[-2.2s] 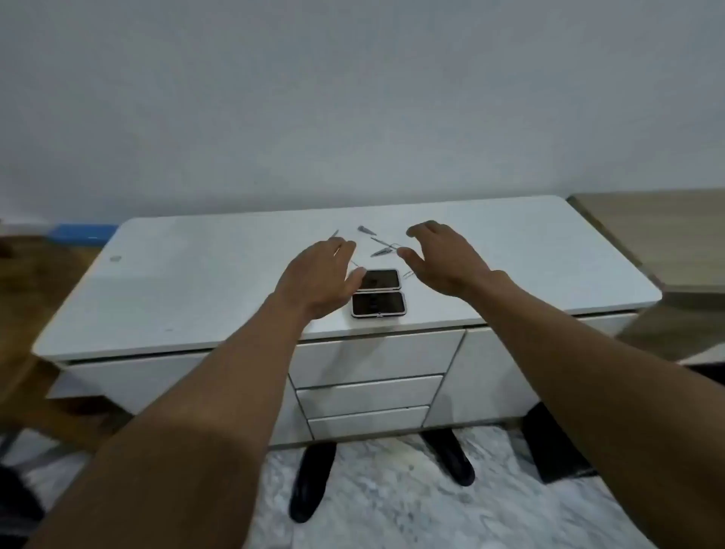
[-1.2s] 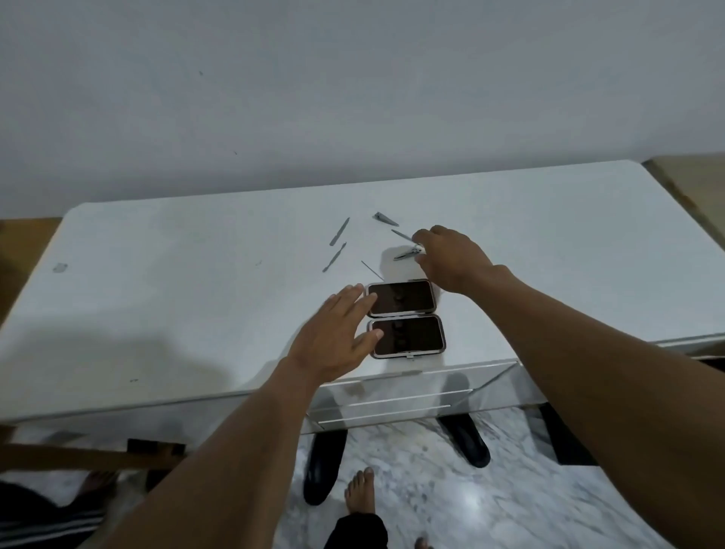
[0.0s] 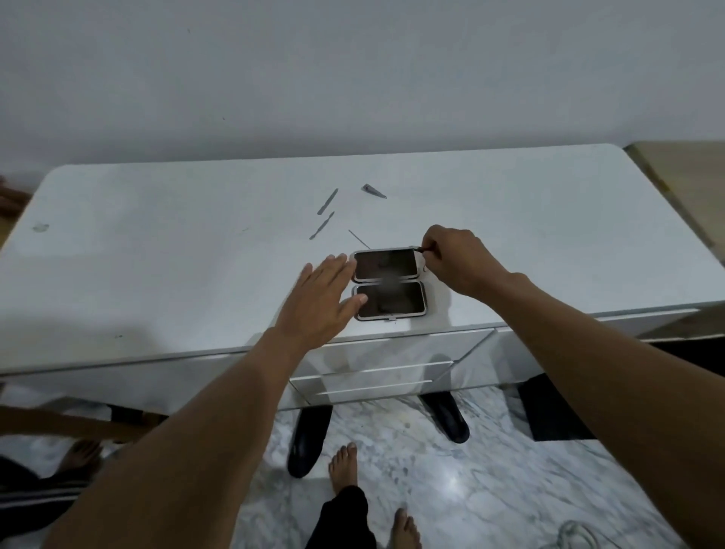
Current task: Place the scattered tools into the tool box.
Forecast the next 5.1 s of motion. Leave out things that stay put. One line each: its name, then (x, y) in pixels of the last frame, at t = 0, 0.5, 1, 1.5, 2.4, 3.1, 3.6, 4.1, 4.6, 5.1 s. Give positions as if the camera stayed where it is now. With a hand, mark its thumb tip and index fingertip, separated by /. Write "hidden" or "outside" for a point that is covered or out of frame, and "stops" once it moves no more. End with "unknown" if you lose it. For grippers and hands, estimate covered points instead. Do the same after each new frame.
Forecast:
large silver nail clipper: (420, 249) (434, 241) (416, 298) (414, 309) (391, 313) stops
small silver nail clipper: (374, 191) (374, 191) (374, 191) (374, 191) (374, 191) (374, 191) (374, 191) (380, 195) (386, 199) (414, 265)
right hand: (430, 248)/(430, 250) (441, 244)/(438, 242) (429, 291)/(422, 289) (429, 305)/(420, 308) (410, 308)/(401, 305) (413, 288)/(406, 289) (362, 205)/(359, 210) (381, 189)/(374, 191) (390, 201)/(379, 188) (419, 274)/(429, 266)

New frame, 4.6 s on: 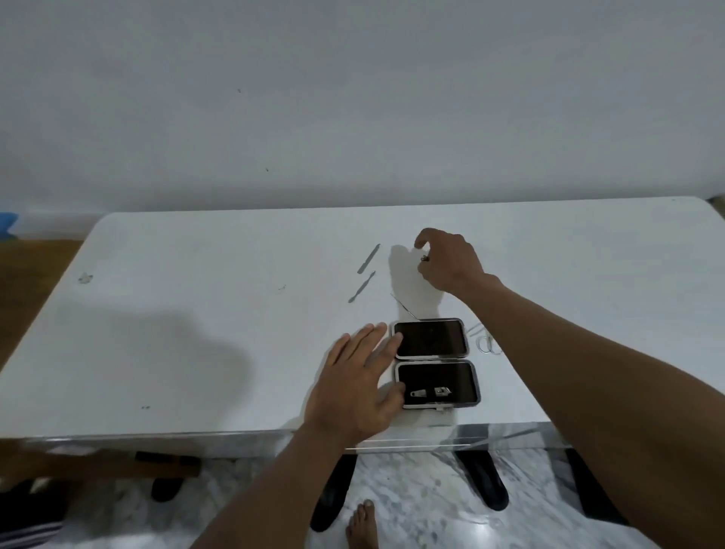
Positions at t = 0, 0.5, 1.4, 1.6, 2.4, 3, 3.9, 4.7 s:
small silver nail clipper: (425, 259) (453, 337) (446, 360) (444, 362) (423, 368) stops
right hand: (430, 264)/(419, 248) (462, 355)/(474, 346) (467, 367)/(454, 357) (468, 366)/(448, 358) (445, 370)/(435, 367) (442, 371)/(432, 366) (502, 345)/(512, 345) (508, 348)/(511, 348)

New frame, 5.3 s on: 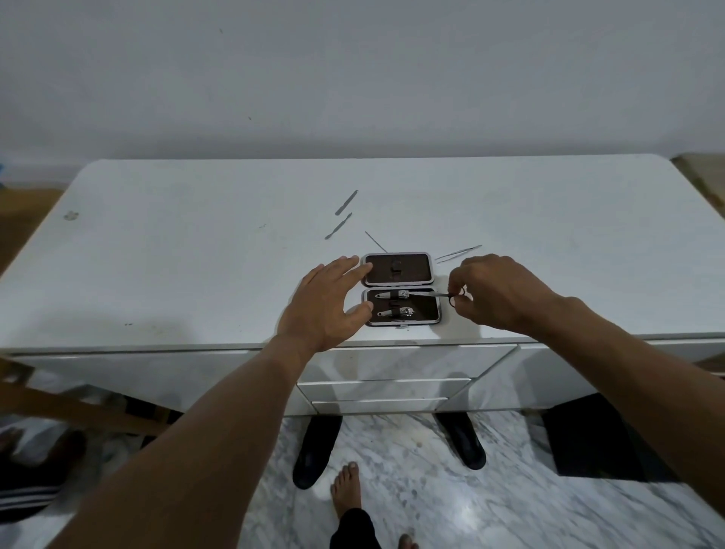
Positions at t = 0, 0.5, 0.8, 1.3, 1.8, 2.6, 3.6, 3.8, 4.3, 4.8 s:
small manicure scissors: (437, 294) (427, 299) (426, 300) (406, 303) stops
silver tweezers: (459, 254) (459, 254) (459, 254) (459, 254) (459, 254) hidden (435, 235) (422, 264) (421, 265) (402, 267)
right hand: (458, 294)/(452, 292) (446, 290)/(445, 290) (443, 289)/(439, 290) (426, 291)/(422, 296) (420, 291)/(419, 296) (442, 261)/(436, 261) (443, 243)/(452, 241) (434, 271)/(427, 262) (445, 264)/(434, 267) (426, 262)/(414, 265)

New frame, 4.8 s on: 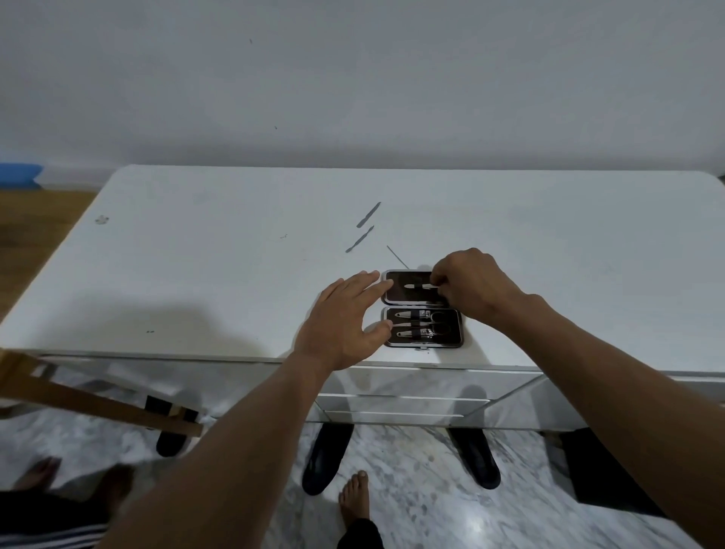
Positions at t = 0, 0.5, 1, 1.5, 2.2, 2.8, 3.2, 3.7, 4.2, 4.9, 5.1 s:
flat metal nail file: (369, 214) (369, 214) (369, 214) (369, 214) (377, 209) (385, 218) (415, 231) (445, 295) (441, 296) stops
right hand: (450, 282)/(436, 284) (433, 284)/(422, 282) (431, 285)/(419, 282) (405, 249)/(404, 250) (401, 209)/(395, 208) (393, 230)/(404, 215) (430, 242)/(424, 239) (468, 292)/(453, 295) (470, 297)/(453, 297) (466, 291)/(449, 295) (468, 289)/(450, 295)

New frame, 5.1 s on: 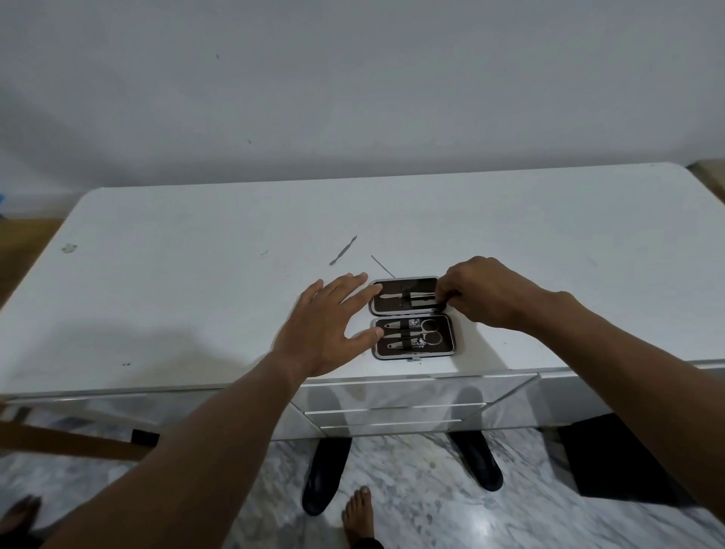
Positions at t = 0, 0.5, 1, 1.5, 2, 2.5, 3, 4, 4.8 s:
flat metal nail file: (427, 302) (417, 302) (418, 302) (408, 304) (400, 304) stops
slim metal cuticle pusher: (343, 250) (343, 250) (343, 250) (343, 250) (343, 250) (343, 250) (343, 250) (343, 248) (355, 231)
right hand: (456, 295)/(438, 302) (447, 294)/(428, 301) (447, 286)/(439, 294) (438, 292)/(432, 301) (434, 295)/(414, 299) (432, 298)/(411, 300) (430, 274)/(422, 279) (365, 238)/(362, 235) (368, 245)/(374, 236)

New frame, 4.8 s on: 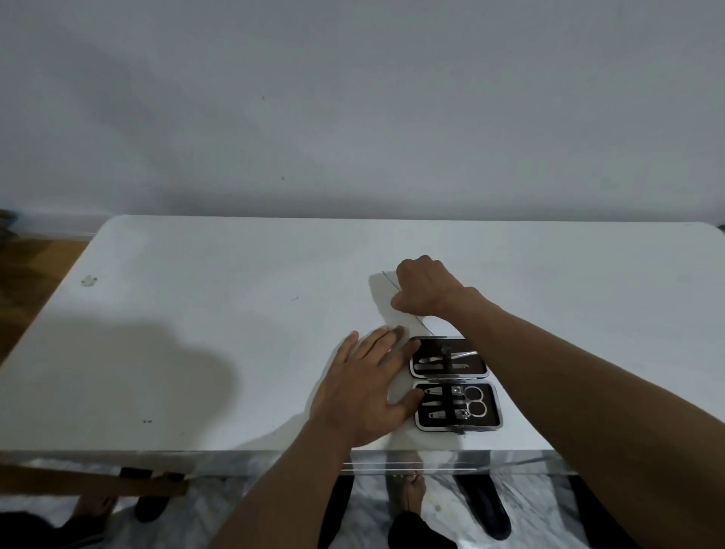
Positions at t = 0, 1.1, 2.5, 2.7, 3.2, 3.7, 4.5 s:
slim metal cuticle pusher: (393, 283) (471, 349) (444, 347) stops
thin metal ear pick: (426, 327) (426, 327) (426, 327) (426, 327) (426, 327) (429, 316) (434, 298)
right hand: (405, 297)/(414, 290) (499, 342)/(484, 345) (466, 341)/(463, 345) (462, 340)/(460, 344) (428, 313)/(426, 318) (417, 315)/(426, 303) (451, 291)/(433, 297)

